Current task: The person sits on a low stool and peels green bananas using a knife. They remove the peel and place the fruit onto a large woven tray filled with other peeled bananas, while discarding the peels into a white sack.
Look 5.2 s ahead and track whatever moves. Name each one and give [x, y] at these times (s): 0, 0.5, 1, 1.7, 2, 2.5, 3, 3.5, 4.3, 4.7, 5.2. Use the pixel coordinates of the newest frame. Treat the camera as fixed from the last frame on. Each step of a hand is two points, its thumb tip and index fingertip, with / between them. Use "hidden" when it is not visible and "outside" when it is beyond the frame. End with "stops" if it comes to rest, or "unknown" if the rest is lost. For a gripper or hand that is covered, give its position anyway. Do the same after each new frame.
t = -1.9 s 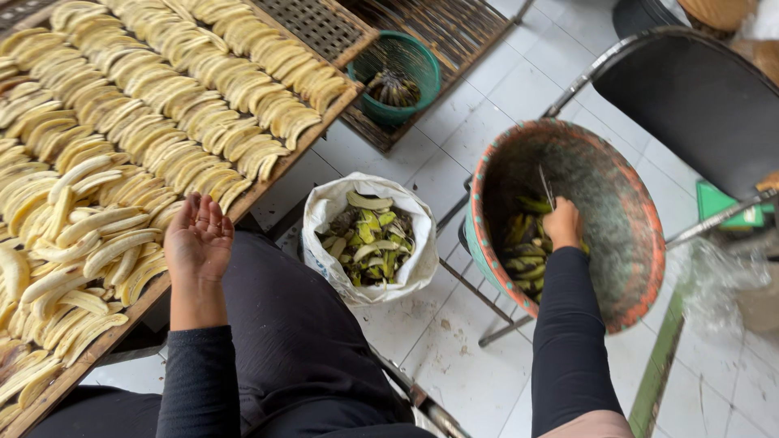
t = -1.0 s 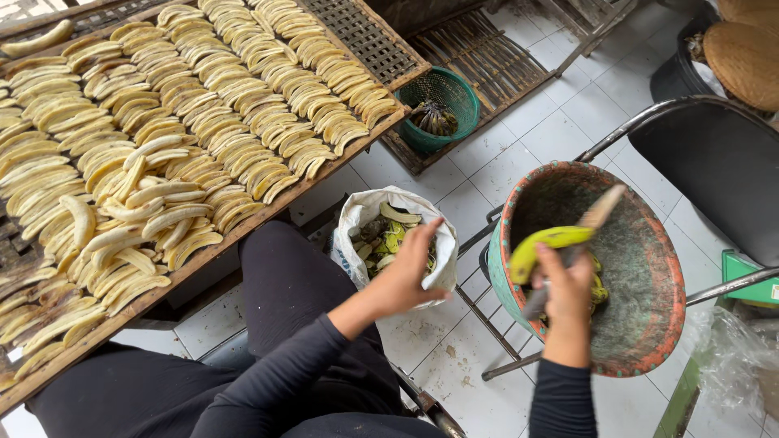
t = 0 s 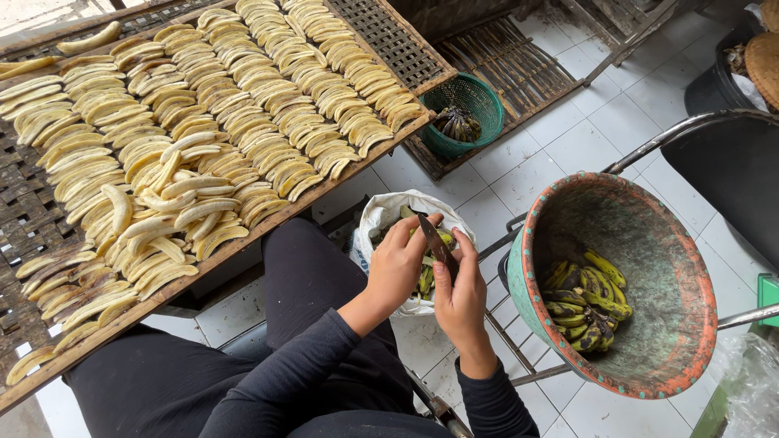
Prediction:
metal knife: [441, 249] [452, 257] [426, 244] [414, 243] [457, 234] [430, 244] [436, 238] [441, 251] [373, 275] [367, 273] hidden
banana: [420, 234] [394, 223] [372, 216] [380, 222] [397, 244] [396, 236] [402, 245] [393, 248] [344, 232] [340, 230] [368, 245]
left hand: [426, 247]/[437, 214] [403, 227]/[396, 202] [369, 206]/[360, 191] [389, 218]/[382, 202] [397, 224]/[413, 227] [379, 218]/[408, 218] [408, 247]/[403, 229] [388, 233]/[406, 232] [315, 206]/[335, 193] [310, 201]/[331, 187] [343, 210]/[367, 206]
right hand: [439, 261]/[456, 232] [465, 234]/[446, 243] [416, 248]/[421, 225] [415, 251]/[416, 231] [454, 230]/[450, 226] [414, 247]/[408, 241] [422, 244]/[418, 245] [425, 243]/[426, 224] [388, 281]/[378, 248] [374, 286]/[365, 252] [383, 270]/[377, 239]

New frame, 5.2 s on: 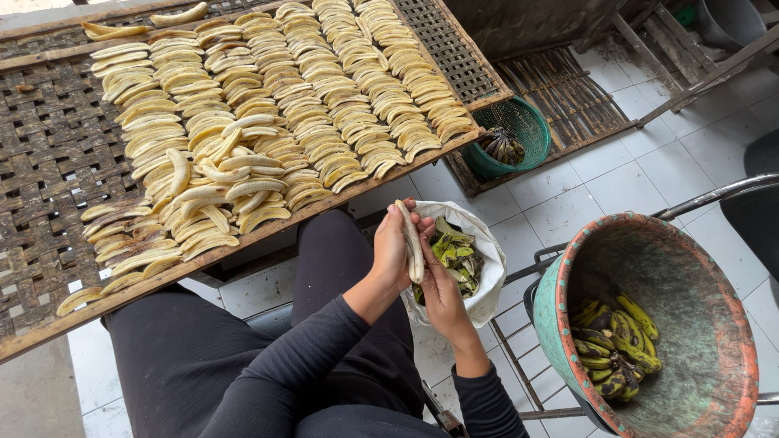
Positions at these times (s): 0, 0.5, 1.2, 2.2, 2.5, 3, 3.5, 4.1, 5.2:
metal knife: hidden hidden [613, 264] hidden hidden [649, 290] [584, 284] [491, 276] [492, 248]
banana: [411, 241] [416, 246] [206, 159] [235, 148] stops
banana: hidden hidden hidden hidden hidden [621, 272] [470, 253] [473, 248] [455, 242]
left hand: [390, 204]/[413, 204] [403, 213]/[427, 207] [218, 167]/[193, 175] [366, 177]/[368, 165] [382, 185]/[384, 174] [433, 207]/[434, 192] [469, 236]/[481, 248] [480, 241]/[489, 252] [459, 242]/[463, 232]
right hand: [421, 268]/[420, 237] [425, 253]/[428, 220] [602, 278]/[637, 269] [563, 292]/[572, 292] [558, 290]/[579, 286] [627, 273]/[631, 273] [526, 285]/[541, 251] [489, 287]/[506, 257] [479, 238]/[472, 239]

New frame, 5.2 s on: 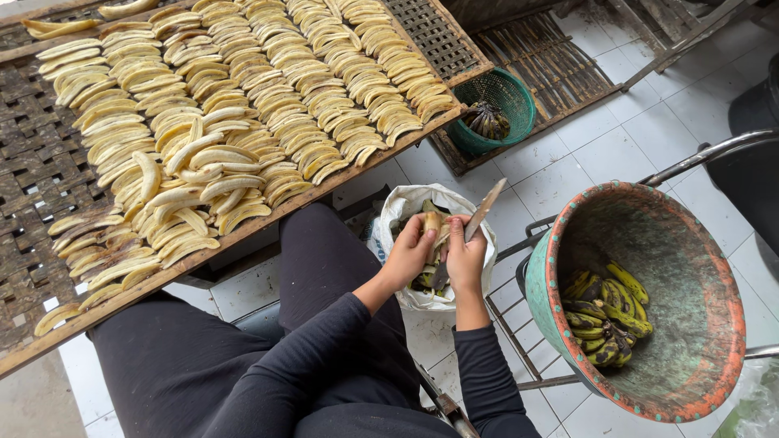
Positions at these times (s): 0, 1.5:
right hand: [455, 222]/[449, 224] [464, 228]/[464, 231]

